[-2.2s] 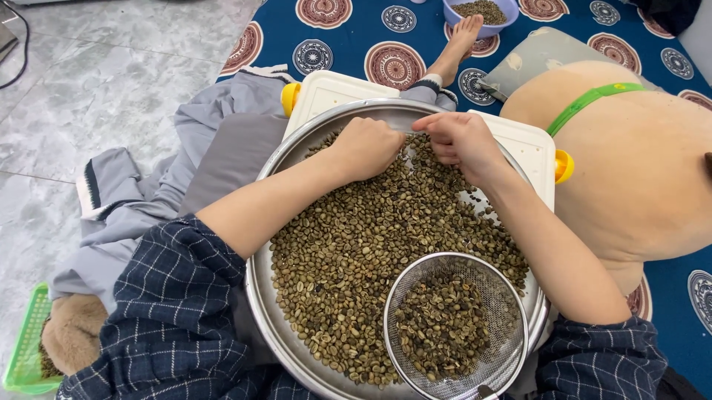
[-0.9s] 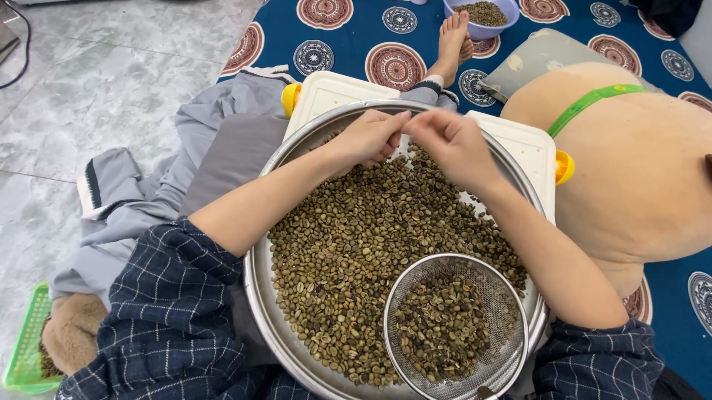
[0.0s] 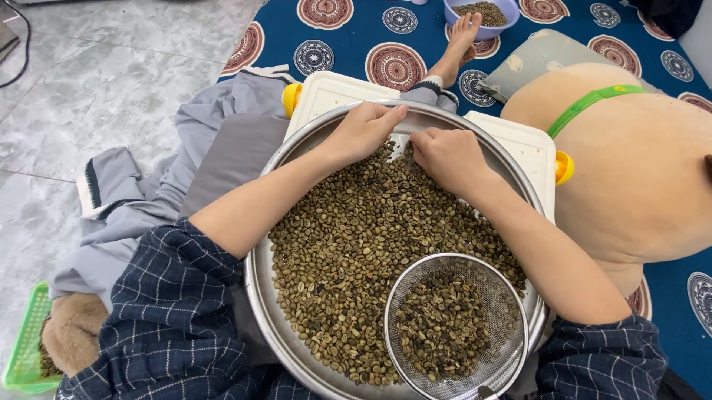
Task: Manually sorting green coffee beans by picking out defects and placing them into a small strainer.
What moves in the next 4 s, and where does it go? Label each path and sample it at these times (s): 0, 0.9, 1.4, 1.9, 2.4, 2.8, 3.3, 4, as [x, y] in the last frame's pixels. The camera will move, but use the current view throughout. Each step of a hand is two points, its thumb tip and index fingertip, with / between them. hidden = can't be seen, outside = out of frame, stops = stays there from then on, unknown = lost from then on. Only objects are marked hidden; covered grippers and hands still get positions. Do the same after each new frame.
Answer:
left hand: [403, 107]/[381, 138] [402, 108]/[380, 139] [403, 110]/[381, 140] [398, 113]/[377, 138] [374, 148]/[376, 145] [378, 149]/[382, 148] [393, 133]/[389, 136] [383, 145]/[392, 150]
right hand: [418, 146]/[417, 141] [433, 124]/[427, 126] [420, 144]/[422, 144] [453, 120]/[445, 124] [408, 150]/[400, 146] [406, 151]/[397, 145] [413, 147]/[411, 144] [410, 143]/[409, 144]

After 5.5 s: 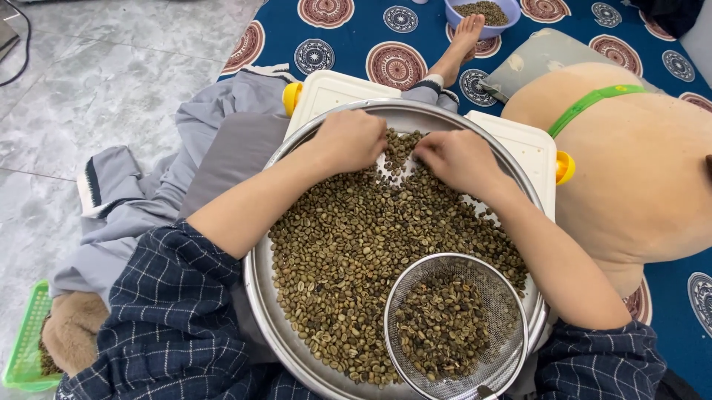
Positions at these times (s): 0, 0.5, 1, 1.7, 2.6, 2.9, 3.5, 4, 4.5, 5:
left hand: [382, 141]/[376, 144] [381, 168]/[382, 165] [392, 160]/[384, 161] [405, 139]/[396, 150] [398, 120]/[376, 149] [391, 144]/[383, 158] [375, 160]/[374, 164] [375, 154]/[375, 159] [381, 172]/[386, 173] [391, 132]/[391, 141]
right hand: [421, 148]/[418, 149] [413, 168]/[408, 165] [407, 168]/[405, 163] [416, 150]/[411, 151] [396, 165]/[395, 161] [409, 146]/[406, 152] [409, 156]/[398, 157] [398, 164]/[396, 160] [456, 111]/[444, 111] [404, 172]/[398, 167]

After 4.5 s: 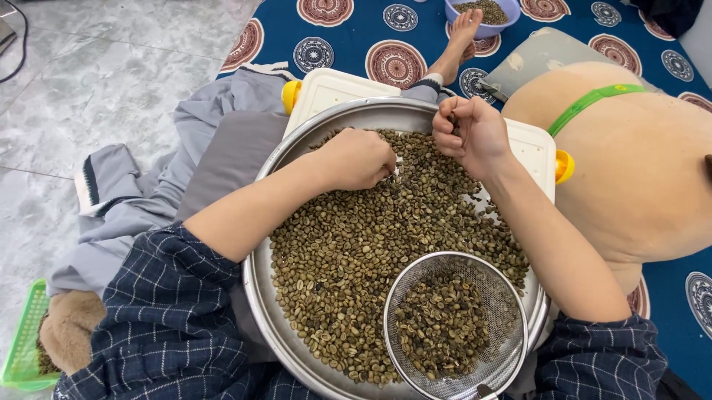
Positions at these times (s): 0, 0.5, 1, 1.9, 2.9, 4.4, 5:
handful of defective coffee beans: [453, 120] hidden hidden [441, 145] hidden [449, 151] hidden
left hand: [382, 170]/[386, 171] [392, 131]/[392, 139] [382, 155]/[385, 170] [404, 146]/[399, 153] [373, 162]/[373, 163] [380, 141]/[379, 157] [372, 156]/[369, 157]
right hand: [457, 110]/[445, 110] [405, 170]/[399, 166] [401, 169]/[402, 165] [441, 132]/[434, 134] [400, 169]/[390, 161] [436, 136]/[428, 137] [409, 153]/[403, 158]

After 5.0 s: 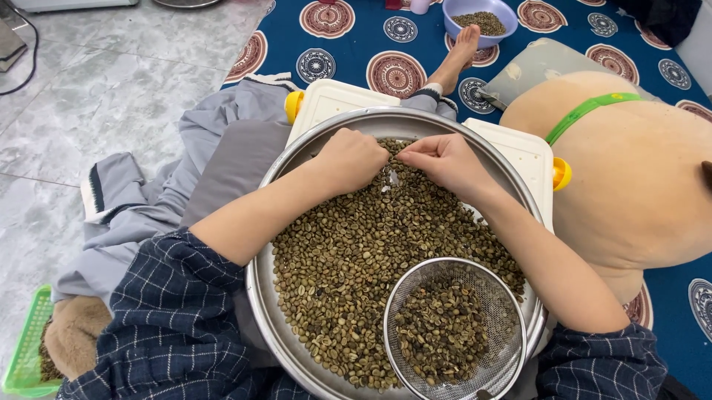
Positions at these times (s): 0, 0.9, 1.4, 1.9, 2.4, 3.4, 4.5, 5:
left hand: [371, 159]/[368, 159] [369, 131]/[373, 138] [376, 148]/[377, 151] [377, 148]/[375, 152] [378, 154]/[376, 157] [387, 169]/[392, 158] [367, 132]/[371, 133] [378, 164]/[382, 169]
right hand: [407, 156]/[401, 160] [426, 129]/[418, 134] [393, 173]/[381, 165] [386, 176]/[380, 172] [409, 146]/[401, 148] [406, 164]/[399, 162] [400, 172]/[403, 172] [434, 140]/[417, 144]

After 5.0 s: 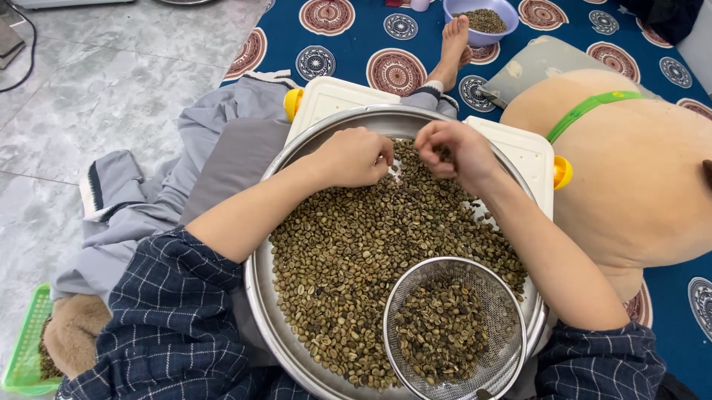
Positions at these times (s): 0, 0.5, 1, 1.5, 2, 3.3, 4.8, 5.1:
left hand: [379, 163]/[383, 167] [383, 182]/[380, 184] [385, 169]/[383, 168] [386, 174]/[385, 175] [386, 169]/[389, 171] [387, 168]/[393, 169] [386, 163]/[386, 164] [389, 163]/[388, 159]
right hand: [436, 138]/[418, 142] [412, 178]/[408, 175] [420, 148]/[413, 152] [420, 150]/[419, 165] [430, 176]/[431, 174] [420, 174]/[416, 168] [419, 169]/[414, 163] [410, 166]/[405, 158]

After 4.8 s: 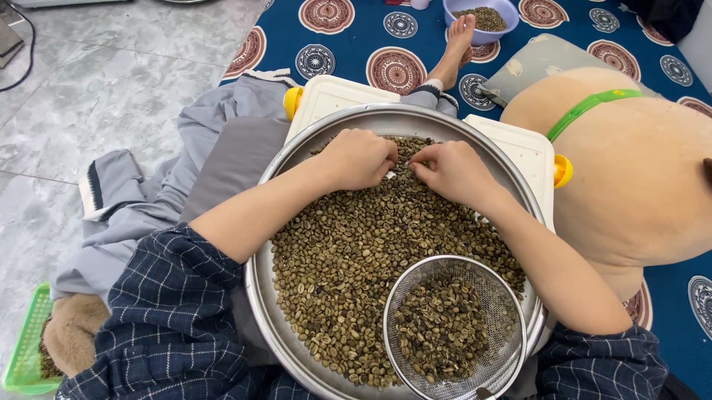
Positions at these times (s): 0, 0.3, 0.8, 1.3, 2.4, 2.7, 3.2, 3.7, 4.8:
left hand: [386, 162]/[386, 163] [389, 162]/[389, 157] [388, 160]/[390, 161] [398, 154]/[396, 149] [389, 125]/[397, 124] [388, 153]/[389, 154] [385, 151]/[394, 144] [384, 131]/[384, 136] [390, 157]/[389, 156]
right hand: [420, 168]/[414, 162] [410, 164]/[405, 157] [406, 164]/[407, 164] [416, 159]/[408, 159] [449, 131]/[440, 134] [413, 156]/[405, 152] [413, 157]/[404, 151] [451, 127]/[451, 137] [439, 139]/[430, 140]

